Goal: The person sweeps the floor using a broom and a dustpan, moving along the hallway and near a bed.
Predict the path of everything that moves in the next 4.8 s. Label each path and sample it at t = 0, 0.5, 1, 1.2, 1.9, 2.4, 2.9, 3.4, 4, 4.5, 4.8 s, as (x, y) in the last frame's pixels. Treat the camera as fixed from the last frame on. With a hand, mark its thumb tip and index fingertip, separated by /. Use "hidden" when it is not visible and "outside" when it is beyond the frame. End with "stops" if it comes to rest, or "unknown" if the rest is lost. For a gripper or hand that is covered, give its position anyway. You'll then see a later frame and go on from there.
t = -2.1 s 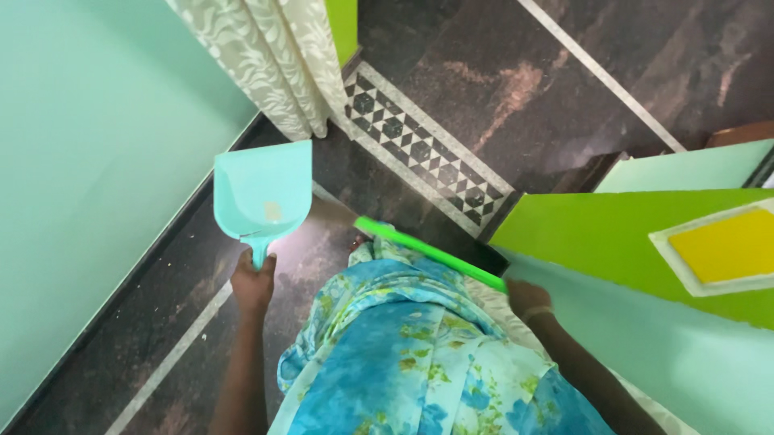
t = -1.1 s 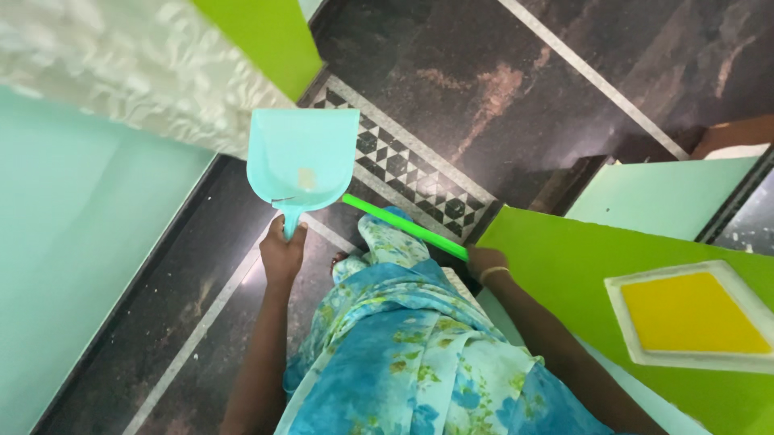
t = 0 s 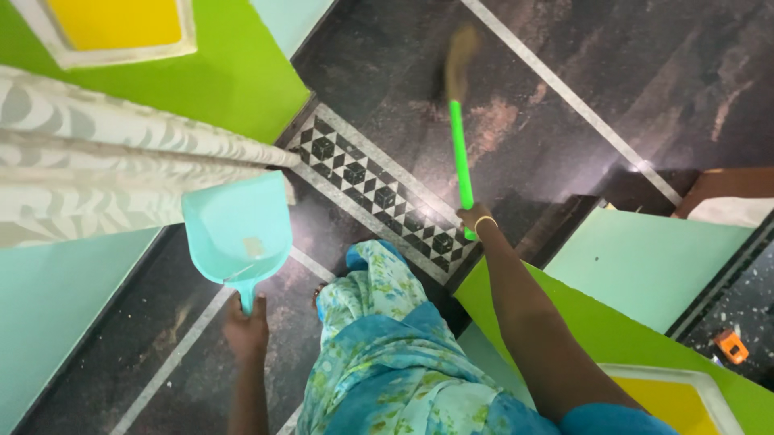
light turquoise dustpan: (239, 232) (203, 262) (155, 325) (96, 314) (257, 195) (256, 250) (150, 375) outside outside outside outside
broom with green handle: (460, 135) (408, 149) (366, 205) (354, 230) (318, 303) (263, 271) (269, 302) (225, 365) (329, 374) (259, 434) (220, 418)
leaf-patterned curtain: (115, 163) (115, 163) (115, 163) (115, 163) (148, 210) (210, 216) (77, 337) stops
left hand: (262, 296)/(249, 292) (236, 321)/(225, 323) (209, 365)/(192, 365) (164, 348)/(159, 359) (269, 266)/(245, 247) (257, 322)/(237, 296) (175, 431)/(160, 421) outside outside outside outside
right hand: (457, 210)/(462, 216) (493, 202)/(492, 196) (424, 282)/(428, 267) (425, 299)/(427, 284) (384, 356)/(386, 334) (330, 351)/(335, 342) (356, 371)/(352, 351) (310, 392)/(312, 377) (370, 418)/(379, 414) outside/(337, 434) outside

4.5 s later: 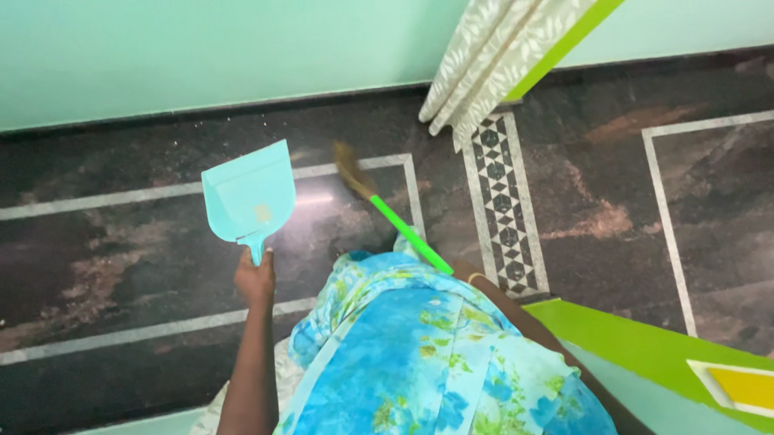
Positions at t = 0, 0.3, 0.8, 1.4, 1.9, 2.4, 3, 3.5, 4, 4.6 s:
light turquoise dustpan: (250, 196) (199, 202) (156, 227) (162, 195) (165, 217) (199, 212) (214, 266) (207, 304) (176, 356) outside
broom with green handle: (393, 219) (408, 170) (352, 120) (358, 152) (382, 152) (336, 158) (318, 190) (375, 191) (310, 207) (279, 273)
left hand: (268, 250)/(257, 249) (227, 256)/(216, 254) (187, 276)/(184, 282) (187, 244)/(179, 249) (196, 261)/(189, 267) (232, 257)/(220, 261) (254, 303)/(246, 308) (252, 335)/(243, 341) (228, 390)/(215, 396) (74, 407)/(50, 417)
right hand: (436, 273)/(440, 270) (426, 249)/(427, 243) (362, 178)/(364, 180) (402, 227)/(406, 223) (387, 207)/(398, 210) (405, 218)/(404, 214) (368, 227)/(371, 226) (413, 231)/(420, 235) (376, 254)/(381, 254) (357, 313)/(362, 307)

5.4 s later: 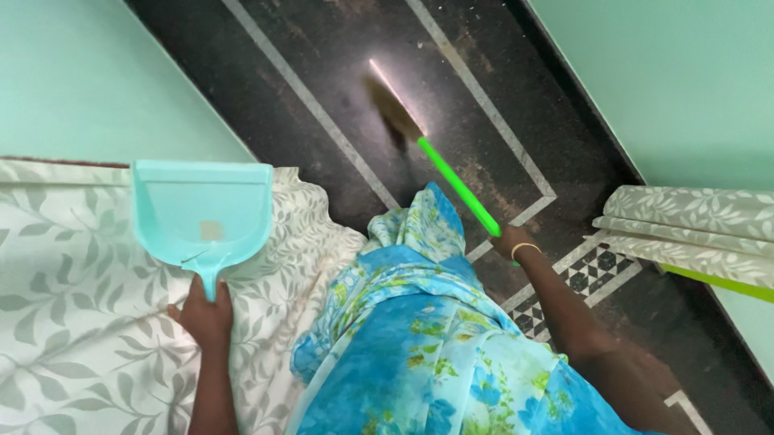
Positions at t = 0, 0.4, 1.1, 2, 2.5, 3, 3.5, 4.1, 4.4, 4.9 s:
light turquoise dustpan: (203, 217) (258, 162) (144, 120) (158, 295) (172, 235) (171, 245) (168, 261) (153, 282) (130, 301) (133, 287)
broom with green handle: (443, 167) (394, 225) (409, 161) (382, 213) (381, 146) (355, 175) (376, 172) (420, 141) (350, 169) (383, 137)
leaf-patterned curtain: (121, 302) (109, 306) (91, 311) (166, 428) (116, 389) (94, 380) (94, 392) (108, 395) (108, 411) (81, 410)
left hand: (223, 282)/(203, 269) (261, 234)/(238, 225) (193, 203)/(162, 193) (213, 355)/(192, 357) (195, 315)/(181, 311) (184, 327)/(160, 319) (173, 344)/(154, 338) (165, 361)/(153, 358) (157, 376)/(144, 374) (159, 361)/(140, 357)
right hand: (491, 239)/(500, 235) (495, 268)/(493, 255) (471, 248)/(476, 236) (482, 248)/(483, 238) (438, 222)/(447, 219) (433, 216)/(439, 206) (459, 241)/(462, 225) (470, 209)/(482, 205) (422, 240)/(433, 233) (425, 187)/(439, 180)

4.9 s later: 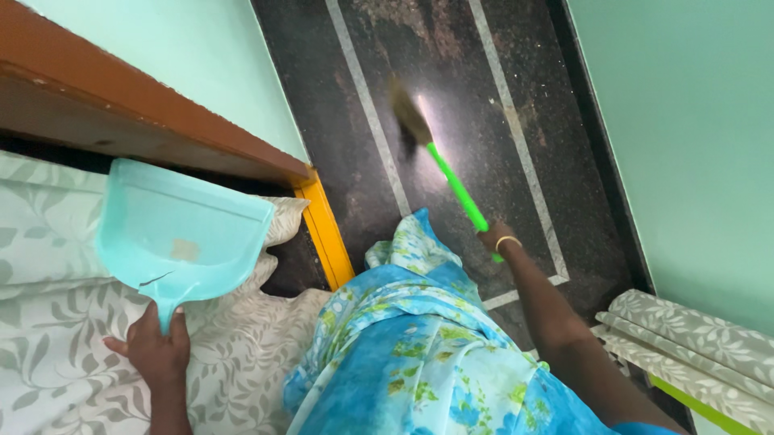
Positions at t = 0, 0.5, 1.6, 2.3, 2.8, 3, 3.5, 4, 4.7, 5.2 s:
light turquoise dustpan: (183, 234) (193, 229) (228, 218) (348, 126) outside outside outside outside outside outside
broom with green handle: (447, 173) (396, 201) (405, 183) (489, 100) (398, 129) (451, 94) (379, 132) (436, 142) (350, 123) (470, 56)
leaf-patterned curtain: (121, 338) (134, 328) (197, 314) (174, 234) (152, 163) (137, 147) (85, 121) (48, 78) (50, 79) (614, 56)
left hand: (181, 314)/(164, 304) (199, 302)/(183, 295) (257, 286)/(239, 285) (343, 199)/(322, 190) (283, 77)/(266, 70) (259, 84)/(241, 78) (236, 81)/(221, 72) (237, 75)/(223, 64) (242, 73)/(230, 67) (280, 34)/(267, 32)
right hand: (473, 231)/(484, 229) (459, 266)/(468, 261) (482, 207)/(483, 205) (500, 174)/(504, 188) (453, 176)/(461, 174) (477, 152)/(488, 150) (427, 212)/(435, 208) (490, 197)/(492, 188) (412, 176)/(417, 170) (478, 109)/(485, 119)

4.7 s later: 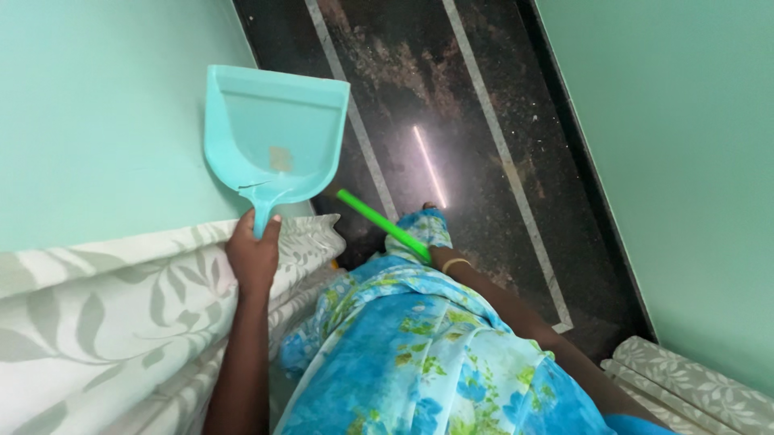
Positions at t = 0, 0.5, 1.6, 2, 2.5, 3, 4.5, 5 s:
light turquoise dustpan: (276, 139) (307, 104) outside outside outside outside outside outside
broom with green handle: (364, 210) (477, 149) (585, 230) (561, 172) (551, 183) (481, 160) (494, 192) (505, 125)
leaf-patterned curtain: (139, 326) (676, 225) stops
left hand: (277, 217)/(265, 208) (311, 175)/(298, 169) (468, 47)/(456, 41) (430, 34)/(421, 30) (413, 23)/(407, 21) (420, 25)/(414, 22) (421, 22)/(416, 19) (432, 24)/(426, 20)
right hand: (425, 262)/(429, 253) (486, 199)/(493, 206) (534, 286)/(540, 295) (519, 201)/(516, 209) (505, 239)/(507, 245) (437, 193)/(434, 199) (454, 230)/(446, 231) (460, 192)/(460, 197)

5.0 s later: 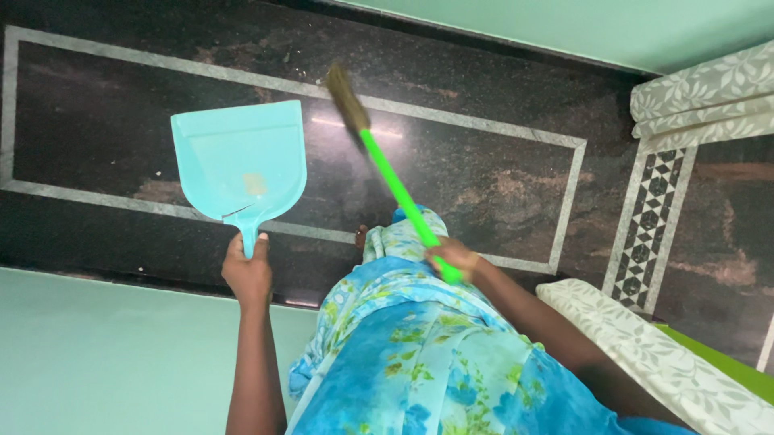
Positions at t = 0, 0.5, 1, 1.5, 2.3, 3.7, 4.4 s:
light turquoise dustpan: (241, 164) (251, 169) (260, 149) (285, 153) (397, 145) (501, 114) (483, 80)
broom with green handle: (387, 170) (412, 187) (513, 189) (501, 215) (615, 275) (661, 304) (507, 150)
left hand: (262, 237)/(254, 234) (268, 238)/(259, 234) (274, 219)/(265, 214) (293, 222)/(283, 218) (390, 213)/(378, 206) (475, 183)/(460, 171) (461, 144)/(447, 137)
right hand: (425, 255)/(429, 258) (426, 249)/(430, 254) (511, 292)/(518, 283) (466, 272)/(468, 269) (578, 341)/(580, 350) (618, 338)/(612, 339) (549, 232)/(546, 233)

